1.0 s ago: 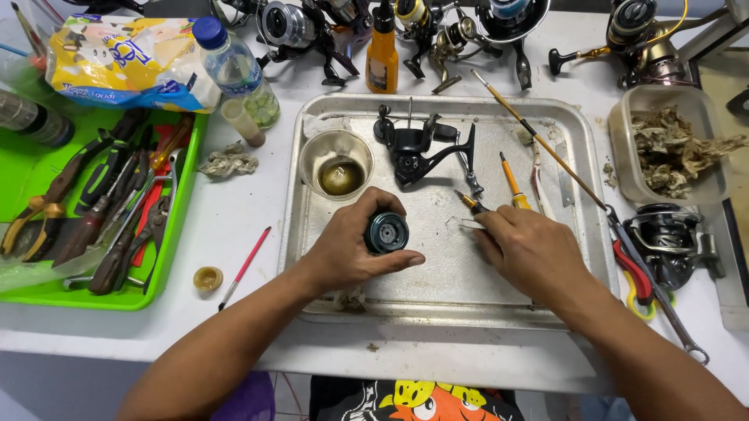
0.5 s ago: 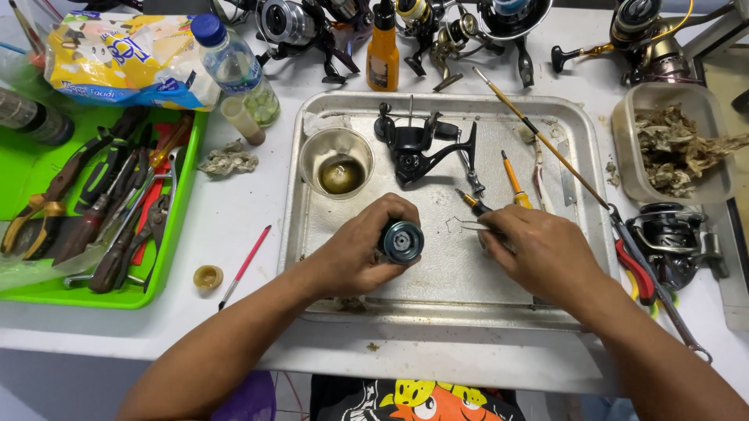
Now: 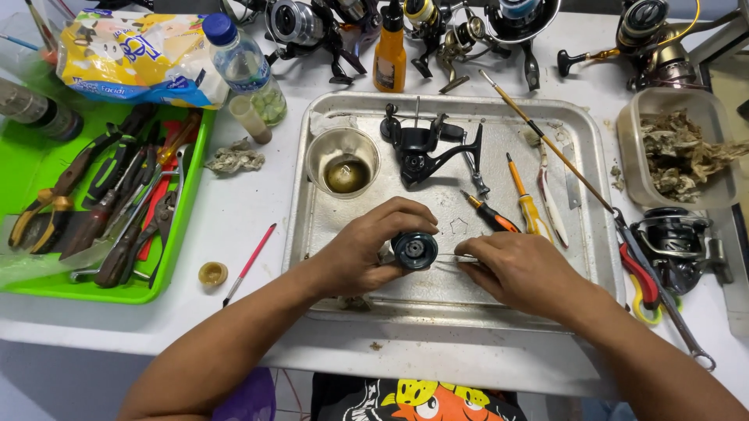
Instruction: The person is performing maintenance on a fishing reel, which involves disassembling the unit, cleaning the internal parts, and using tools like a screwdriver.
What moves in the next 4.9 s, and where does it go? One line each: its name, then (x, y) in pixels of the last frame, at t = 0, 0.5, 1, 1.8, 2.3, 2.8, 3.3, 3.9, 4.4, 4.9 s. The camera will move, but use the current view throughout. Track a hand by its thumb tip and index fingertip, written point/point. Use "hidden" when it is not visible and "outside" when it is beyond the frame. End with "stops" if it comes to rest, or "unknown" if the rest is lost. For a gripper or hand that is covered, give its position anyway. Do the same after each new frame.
dark green reel spool: (414, 249) (418, 254) (422, 260) (423, 259) (421, 261) (412, 246) (406, 235) (419, 253) (422, 259) (417, 243)
metal tweezers: (454, 258) (461, 262) (456, 270) (457, 258) (456, 259) (466, 247) (467, 229) (452, 255) (457, 260) (479, 227)
silver metal washer: hidden hidden hidden hidden (429, 262) (448, 247) (436, 228) stops
left hand: (426, 264)/(437, 229) (425, 269)/(438, 234) (431, 270)/(444, 246) (429, 275)/(443, 240) (429, 278)/(445, 238) (426, 265)/(434, 220) (413, 248)/(426, 211) (424, 263)/(441, 233) (421, 268)/(443, 239) (424, 259)/(436, 219)
right hand: (463, 265)/(462, 254) (461, 268)/(452, 256) (448, 278)/(450, 266) (458, 266)/(451, 263) (457, 260)/(446, 263) (476, 247)/(461, 248) (472, 236)/(469, 226) (447, 264)/(446, 253) (446, 267)/(442, 258) (475, 237)/(469, 228)

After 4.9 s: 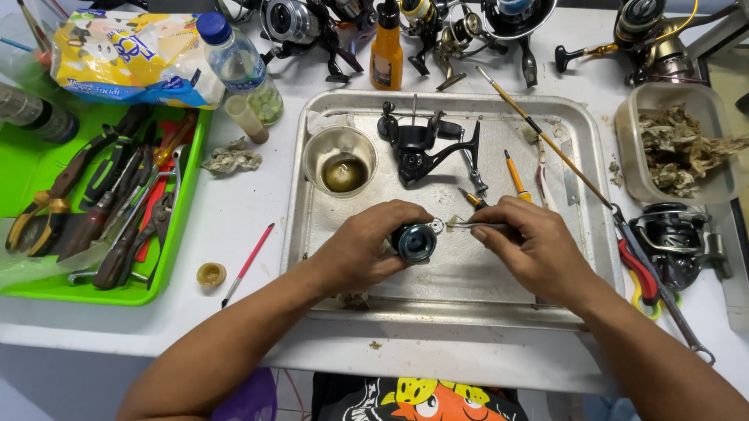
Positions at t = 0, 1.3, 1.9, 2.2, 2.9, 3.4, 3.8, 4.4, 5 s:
dark green reel spool: (414, 241) (402, 229) (387, 216) (397, 231) (399, 236) (409, 248) (414, 263) (415, 269) (417, 242)
metal tweezers: (475, 225) (447, 274) stops
crumpled dirty tissue: (353, 301) (353, 301) (353, 301) (336, 312) (392, 295) (441, 241) (440, 256) (466, 258) (491, 260)
left hand: (422, 257)/(434, 217) (400, 234)/(413, 187) (403, 244)/(386, 191) (404, 250)/(405, 207) (404, 261)/(400, 214) (420, 266)/(416, 232) (427, 283)/(428, 252) (428, 286)/(430, 261) (421, 258)/(425, 230)
right hand: (473, 234)/(466, 225) (453, 281)/(460, 266) (425, 270)/(416, 255) (358, 287)/(357, 277) (426, 281)/(419, 270) (456, 252)/(457, 243) (436, 251)/(437, 249) (438, 259)/(450, 268) (462, 245)/(466, 246)

